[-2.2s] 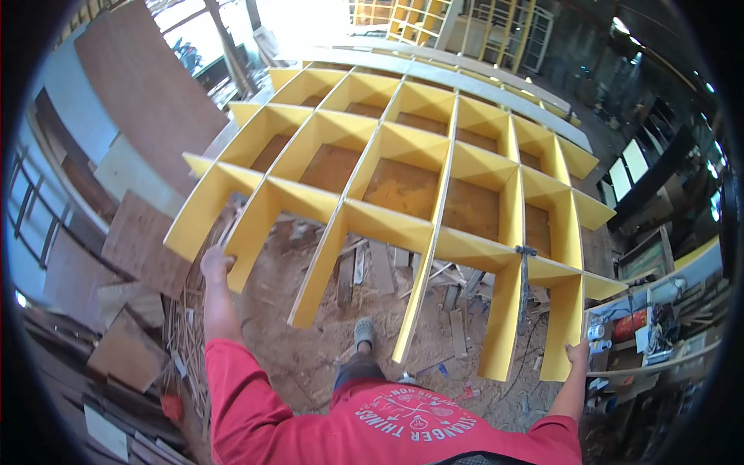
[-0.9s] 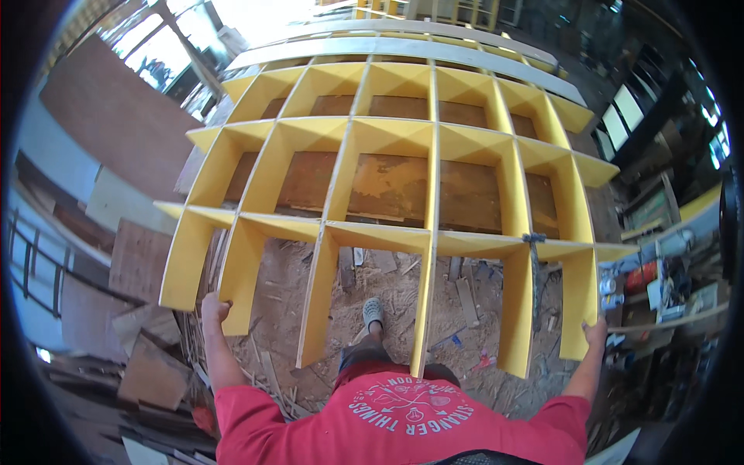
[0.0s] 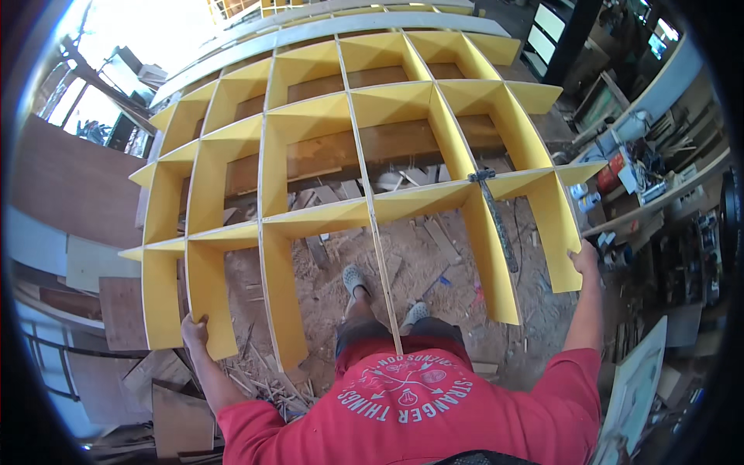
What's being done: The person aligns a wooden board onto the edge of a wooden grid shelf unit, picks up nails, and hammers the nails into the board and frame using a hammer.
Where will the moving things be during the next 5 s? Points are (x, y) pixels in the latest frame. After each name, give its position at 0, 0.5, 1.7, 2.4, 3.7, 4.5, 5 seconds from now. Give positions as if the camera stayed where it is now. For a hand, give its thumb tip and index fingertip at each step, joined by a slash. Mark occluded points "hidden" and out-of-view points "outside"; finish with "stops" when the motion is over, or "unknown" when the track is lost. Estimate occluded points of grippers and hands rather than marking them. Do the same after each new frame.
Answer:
yellow wooden grid shelf unit: (331, 107) (328, 114) (332, 147) (335, 142) (358, 158) stops
hammer: (494, 213) (494, 213) (494, 213) (494, 213) (505, 255) (580, 242) (569, 245)
left hand: (205, 316)/(201, 311) (206, 327)/(200, 323) (218, 367)/(213, 365) (217, 360)/(210, 354) (426, 410)/(427, 402) (583, 312)/(569, 289) (581, 314)/(570, 295)
right hand: (570, 255)/(580, 246) (568, 262)/(580, 249) (579, 300)/(587, 290) (576, 294)/(587, 282) (528, 306)/(534, 301) (618, 271)/(612, 275) (609, 259)/(610, 258)

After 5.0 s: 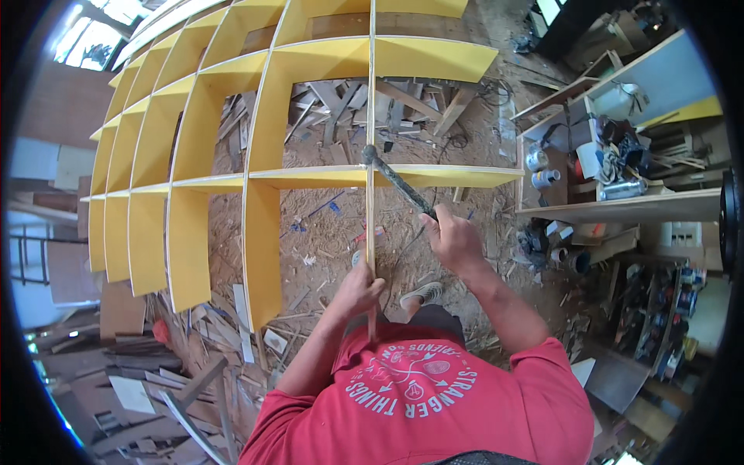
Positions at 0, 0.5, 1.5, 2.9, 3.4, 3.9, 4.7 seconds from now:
hammer: (402, 187) (476, 203) (576, 141) (537, 2) outside outside outside
left hand: (377, 280)/(371, 248) (365, 229)/(349, 194) (523, 170)/(506, 151) outside outside outside outside
right hand: (424, 218)/(438, 220) (489, 237)/(488, 238) (578, 163)/(577, 175) (541, 13)/(546, 22) outside outside outside

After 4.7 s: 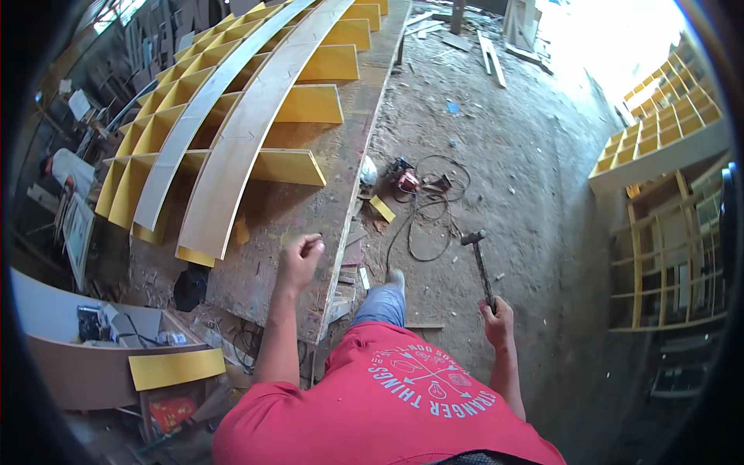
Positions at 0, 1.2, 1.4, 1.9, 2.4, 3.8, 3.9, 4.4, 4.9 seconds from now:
hammer: (482, 271) (428, 112) (405, 69) (362, 3) outside (359, 24) (358, 23) (388, 25) (400, 30)
long plywood board with nails: (253, 114) (288, 51) (306, 35) (333, 22) (326, 28) (360, 51) (362, 52) stops
left hand: (321, 247)/(319, 239) (246, 92)/(225, 95) (267, 81)/(250, 88) (304, 91)/(290, 95) (305, 82)/(294, 87) (332, 130)/(317, 125) (326, 131)/(307, 127) (339, 125)/(311, 109) (338, 118)/(313, 99)
right hand: (482, 302)/(487, 310) (436, 126)/(443, 133) (413, 81)/(421, 90) (356, 17)/(363, 27) (331, 11)/(343, 16) (355, 42)/(362, 43) (352, 38)/(361, 41) (386, 35)/(388, 45) (398, 38)/(402, 47)

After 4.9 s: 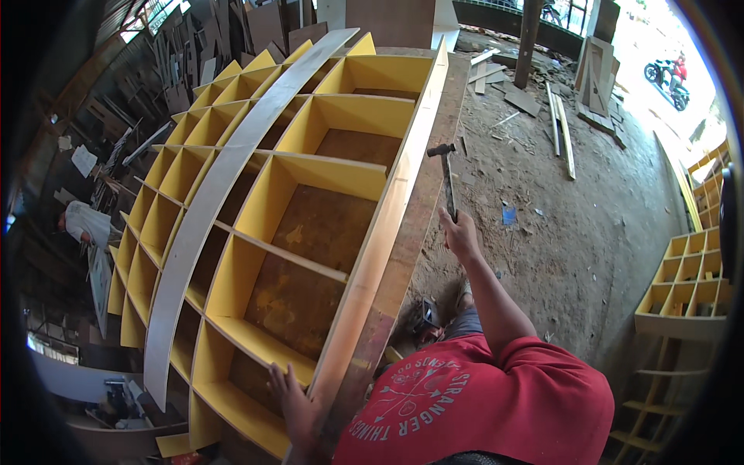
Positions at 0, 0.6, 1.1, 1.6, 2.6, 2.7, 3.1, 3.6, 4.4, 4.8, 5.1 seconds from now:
hammer: (449, 184) (437, 142) (455, 135) (481, 102) (464, 62) (461, 53) (455, 62) (452, 58) (410, 37) stops
long plywood board with nails: (381, 238) (396, 178) (400, 165) (410, 151) (413, 142) (411, 144) (409, 147) (410, 148) (412, 158) (409, 135) (409, 106)
left hand: (320, 396)/(288, 366) (335, 256)/(307, 234) (409, 151)/(393, 146) (411, 155)/(400, 158) (407, 153)/(400, 157) (405, 155)/(397, 160) (405, 153)/(399, 159) (412, 153)/(403, 158) (424, 151)/(410, 155) (417, 133)/(404, 132) (423, 87)/(411, 82)
right hand: (442, 208)/(446, 225) (442, 160)/(452, 176) (472, 147)/(481, 159) (487, 115)/(496, 125) (475, 74)/(482, 82) (475, 67)/(481, 72) (470, 74)/(477, 75) (467, 66)/(475, 70) (418, 49)/(426, 53) stops

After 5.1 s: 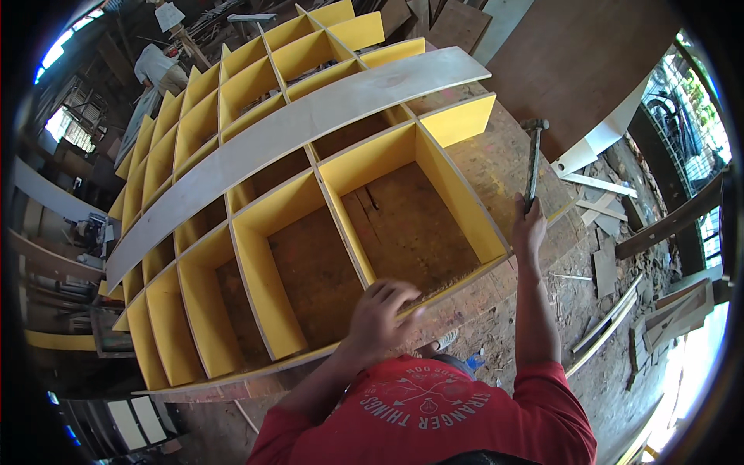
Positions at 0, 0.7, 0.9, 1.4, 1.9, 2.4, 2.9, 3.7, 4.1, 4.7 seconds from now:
hammer: (534, 164) (536, 164) (537, 163) (538, 164) (586, 223) (548, 299) (536, 296) (547, 298) (538, 303) (529, 307)
long plywood board with nails: (355, 339) (327, 348) (317, 354) (314, 355) (357, 336) (487, 266) (426, 306) (412, 316) (412, 314) (337, 344)
left hand: (420, 314)/(414, 293) (484, 270)/(484, 266) (489, 271)/(490, 267) (489, 272)/(490, 266) (490, 273)/(484, 254) (487, 274)/(481, 253) (494, 275)/(491, 261) (485, 283)/(488, 264) (487, 281)/(489, 264) (494, 273)/(490, 255)
right hand: (517, 195)/(524, 208) (519, 194)/(522, 205) (523, 191)/(527, 201) (523, 191)/(528, 200) (558, 245)/(552, 242) (527, 326)/(525, 323) (521, 326)/(521, 321) (526, 327)/(527, 323) (524, 333)/(527, 333) (510, 340)/(512, 339)

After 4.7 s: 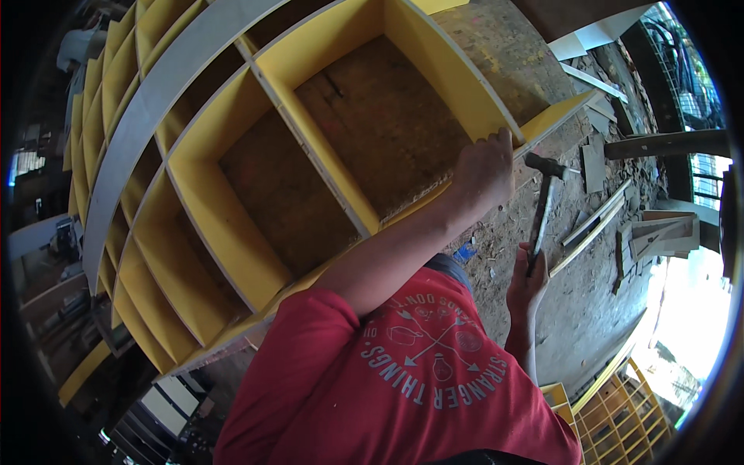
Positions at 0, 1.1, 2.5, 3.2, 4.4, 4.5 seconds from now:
hammer: (542, 212) (517, 205) (448, 270) (384, 272) (470, 236) (472, 233)
long plywood board with nails: (320, 273) (345, 213) stops
left hand: (502, 169)/(495, 145) (366, 185)/(330, 150) (367, 168)/(339, 141) (359, 167)/(329, 136) (364, 169)/(335, 133) (387, 178)/(363, 135)
right hand: (522, 250)/(522, 247) (505, 244)/(508, 244) (470, 289)/(477, 283) (417, 280)/(422, 268) (475, 257)/(481, 246) (478, 251)/(483, 240)

